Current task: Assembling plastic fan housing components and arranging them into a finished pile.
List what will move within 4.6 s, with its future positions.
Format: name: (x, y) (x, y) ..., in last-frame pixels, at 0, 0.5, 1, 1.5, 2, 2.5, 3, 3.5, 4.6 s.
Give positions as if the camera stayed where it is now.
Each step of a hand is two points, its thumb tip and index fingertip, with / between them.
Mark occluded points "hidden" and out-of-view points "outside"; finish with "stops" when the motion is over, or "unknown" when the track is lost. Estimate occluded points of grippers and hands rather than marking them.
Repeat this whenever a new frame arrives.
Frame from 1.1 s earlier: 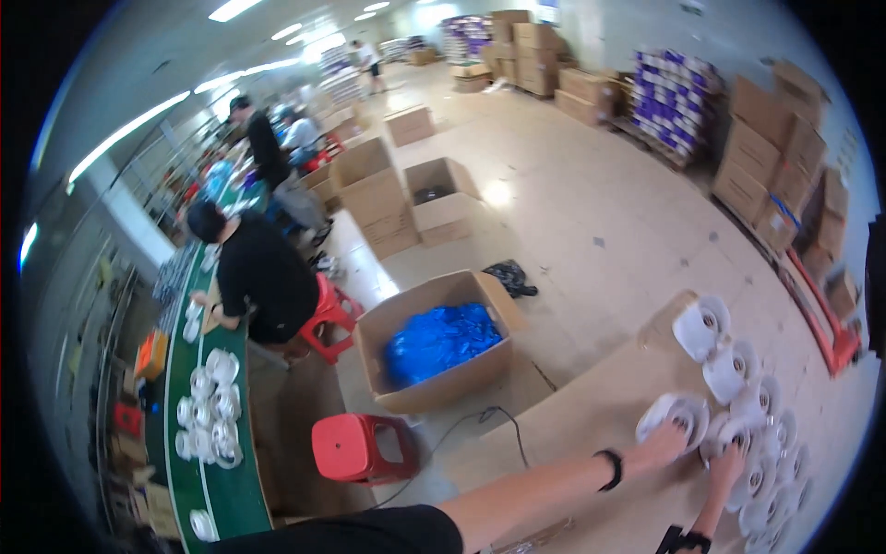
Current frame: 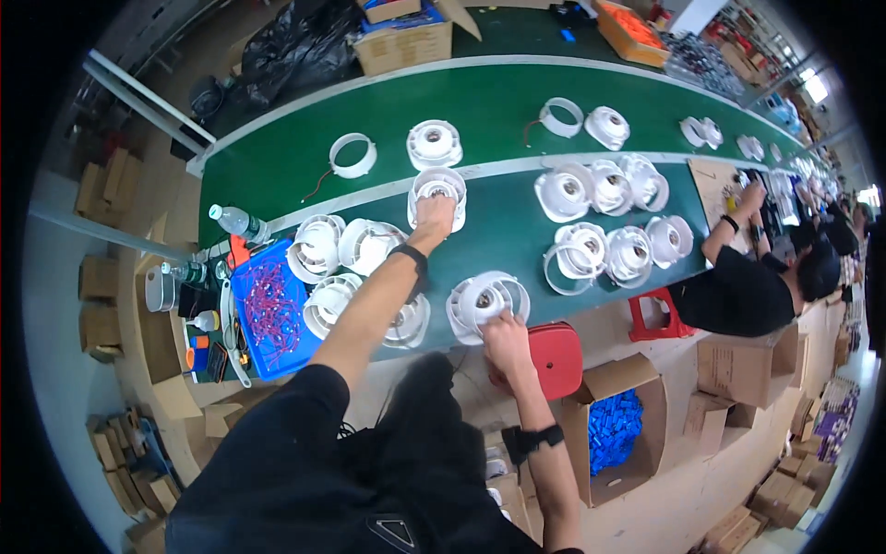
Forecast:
white fan housing with fitted ring: (436, 197) (405, 189) stops
white fan motor base: (480, 307) (456, 275) (449, 271) stops
white plastic ring with wire: (498, 301) (464, 276) (482, 277) (482, 277) (482, 277) (482, 277) (482, 277) (497, 263) (553, 265)
left hand: (445, 210)/(444, 209) (436, 223)/(435, 212) (428, 394)/(432, 393) (463, 317)/(462, 318) (479, 384)/(479, 383) (460, 347)/(462, 344) (500, 372)/(510, 352) (513, 353)/(521, 345) (547, 284)/(554, 219)
right hand: (488, 336)/(484, 331) (458, 303)/(456, 282) (624, 332)/(622, 342) (626, 350)/(621, 340) (610, 337)/(599, 332) (567, 339)/(556, 330) (512, 280)/(497, 262) (524, 233)/(519, 225) (573, 217)/(564, 213)

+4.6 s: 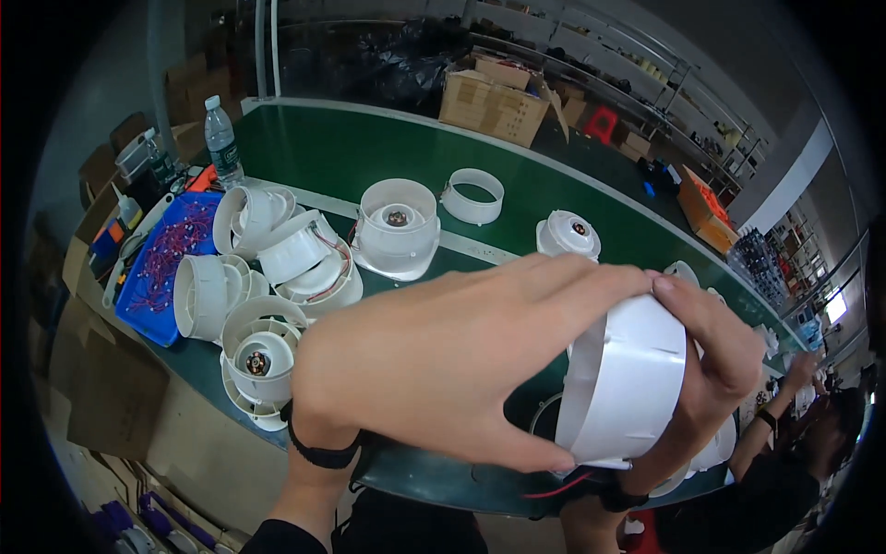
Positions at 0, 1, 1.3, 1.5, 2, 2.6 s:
white plastic ring with wire: (623, 377) (546, 400) (501, 383) (506, 377) (593, 376) (609, 376)
left hand: (556, 443)/(637, 280) outside (468, 491)/(471, 467) (479, 494)/(481, 483) outside outside/(544, 545)
right hand: (656, 313)/(653, 284) (618, 463)/(644, 439) (604, 458)/(623, 440) (600, 462)/(616, 446) (617, 412)/(618, 392) (646, 328)/(638, 299)

